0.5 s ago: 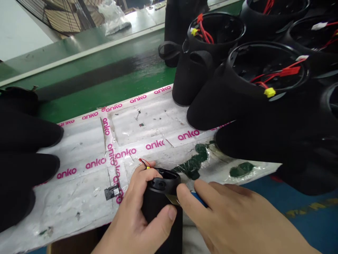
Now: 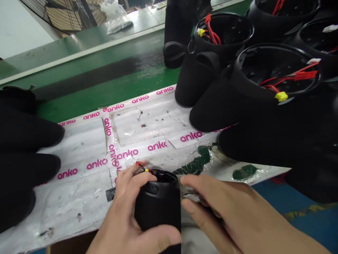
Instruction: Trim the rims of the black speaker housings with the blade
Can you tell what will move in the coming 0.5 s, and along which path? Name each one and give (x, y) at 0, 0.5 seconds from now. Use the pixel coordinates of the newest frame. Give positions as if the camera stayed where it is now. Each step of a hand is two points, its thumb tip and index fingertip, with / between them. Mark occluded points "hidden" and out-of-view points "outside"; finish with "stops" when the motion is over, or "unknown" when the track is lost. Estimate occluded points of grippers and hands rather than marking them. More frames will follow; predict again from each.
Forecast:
black speaker housing: (159, 207) (151, 219)
blue utility knife: (203, 202) (191, 203)
left hand: (175, 228)/(153, 179) (127, 189)/(140, 165)
right hand: (194, 199)/(178, 185) (164, 227)/(158, 190)

